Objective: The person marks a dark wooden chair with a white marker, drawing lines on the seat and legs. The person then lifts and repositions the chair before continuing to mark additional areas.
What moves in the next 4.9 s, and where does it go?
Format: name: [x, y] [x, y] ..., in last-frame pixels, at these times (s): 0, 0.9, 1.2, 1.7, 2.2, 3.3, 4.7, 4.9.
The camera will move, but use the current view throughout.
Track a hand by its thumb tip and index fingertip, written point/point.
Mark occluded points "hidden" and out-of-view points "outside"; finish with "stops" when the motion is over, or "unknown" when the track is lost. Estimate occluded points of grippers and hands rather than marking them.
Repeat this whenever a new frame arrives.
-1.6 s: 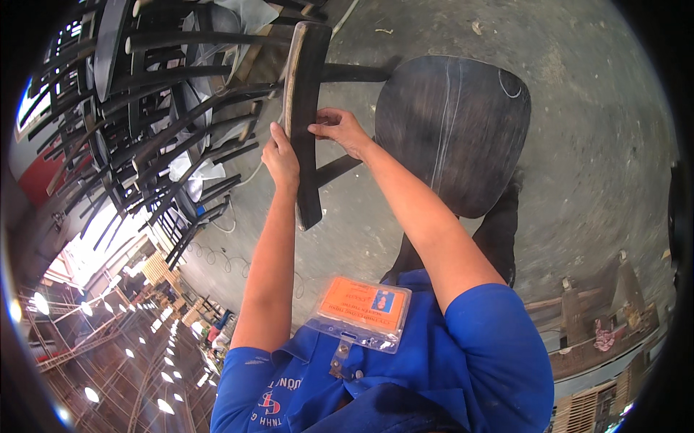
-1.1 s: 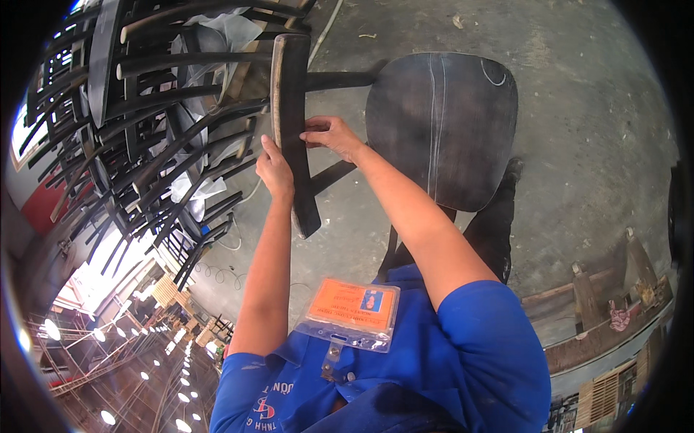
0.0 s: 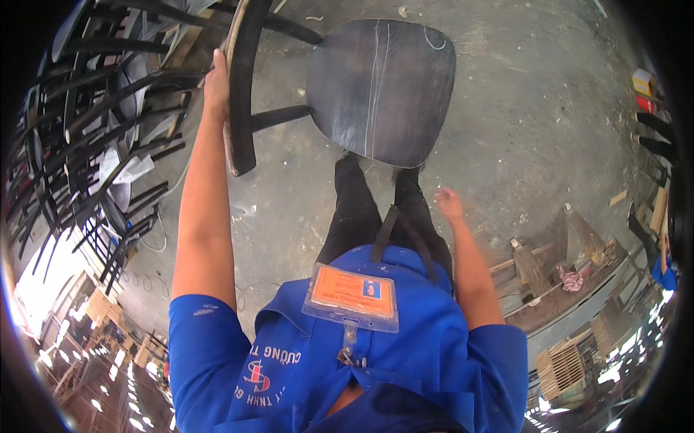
dark wooden chair with white marks: [363, 92] [461, 127] [491, 141] [507, 153] [491, 148] [466, 131] [396, 106] [344, 103]
left hand: [218, 50]/[235, 67] [377, 62]/[352, 53] [459, 83]/[425, 62] [487, 95]/[445, 67] [414, 65]/[369, 49] [482, 93]/[448, 64] [274, 59]/[255, 51] [240, 73]/[212, 67]
right hand: [434, 195]/[438, 191] [413, 210]/[416, 206] [420, 213]/[421, 208] [441, 222]/[441, 219] [440, 209]/[440, 205] [378, 162]/[405, 135] [407, 219]/[415, 216] [419, 225]/[427, 221]

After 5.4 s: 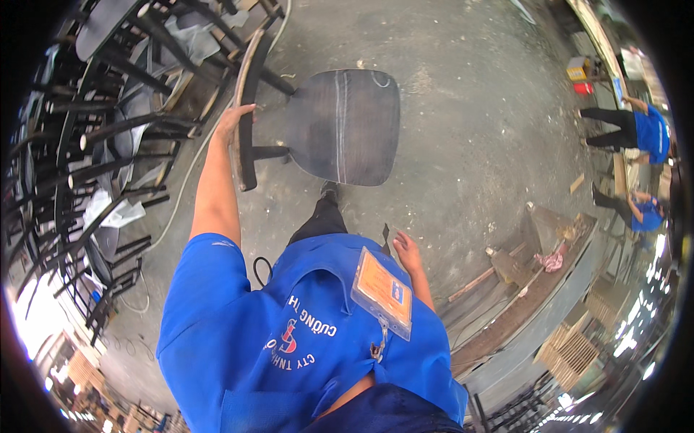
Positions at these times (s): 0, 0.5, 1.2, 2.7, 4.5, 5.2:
dark wooden chair with white marks: [327, 128] [340, 139] [385, 154] stops
left hand: [254, 106]/[251, 114] [246, 143]/[225, 141] [425, 271]/[427, 266] outside outside outside
right hand: [393, 242]/[399, 233] [386, 303]/[388, 298] [376, 397]/[378, 389] outside outside outside

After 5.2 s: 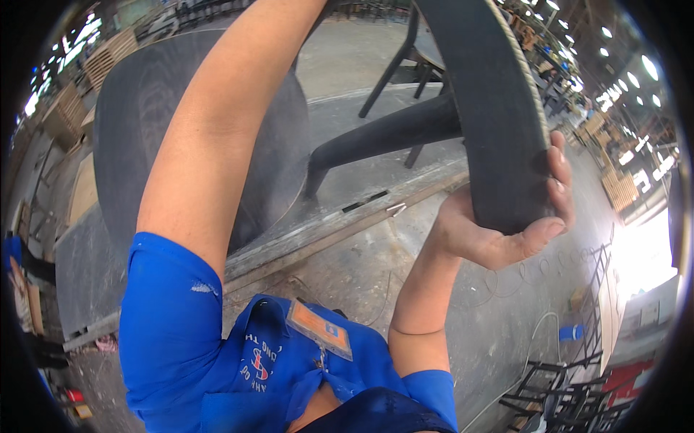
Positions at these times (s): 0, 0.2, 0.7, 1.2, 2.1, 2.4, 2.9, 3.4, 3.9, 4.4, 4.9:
dark wooden chair: [276, 141] [244, 143] [249, 117] [251, 106] [239, 207] [247, 221] [277, 249] [248, 217] [217, 190] [273, 188] [314, 182]
air blow gun with hose: [144, 307] [144, 307] [144, 307] [164, 303] [349, 302] [424, 345] [354, 117] [398, 334] [407, 245] [458, 153] [443, 282]
left hand: outside outside [108, 261]/[106, 258] [184, 302]/[178, 316] [371, 370]/[339, 318] [413, 386]/[377, 320] [514, 260]/[381, 120] [397, 389]/[356, 322] [410, 357]/[318, 260] [478, 280]/[414, 203] [446, 362]/[425, 321]
right hand: [554, 227]/[555, 180] [562, 167]/[537, 126] unknown

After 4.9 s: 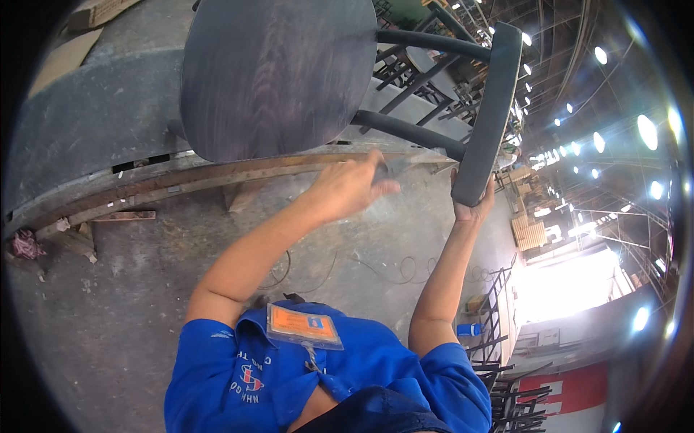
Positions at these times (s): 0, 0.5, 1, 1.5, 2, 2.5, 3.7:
dark wooden chair: [304, 81] [300, 82] [298, 74] [276, 76] [287, 71] [305, 80] [304, 83]
air blow gun with hose: [385, 171] [368, 193] [233, 80] [77, 107] [79, 202] [215, 113] [161, 231]
left hand: [399, 201]/[378, 177] [377, 207]/[357, 178] [241, 103]/[208, 83] [109, 118]/[79, 126] [104, 207]/[81, 212] [226, 120]/[188, 114] [169, 230]/[136, 232]
right hand: [494, 177]/[482, 165] [490, 178]/[481, 170] [463, 192]/[456, 178] [441, 196]/[440, 179] [444, 155]/[450, 135] [430, 188]/[438, 168] [428, 169]/[447, 148]

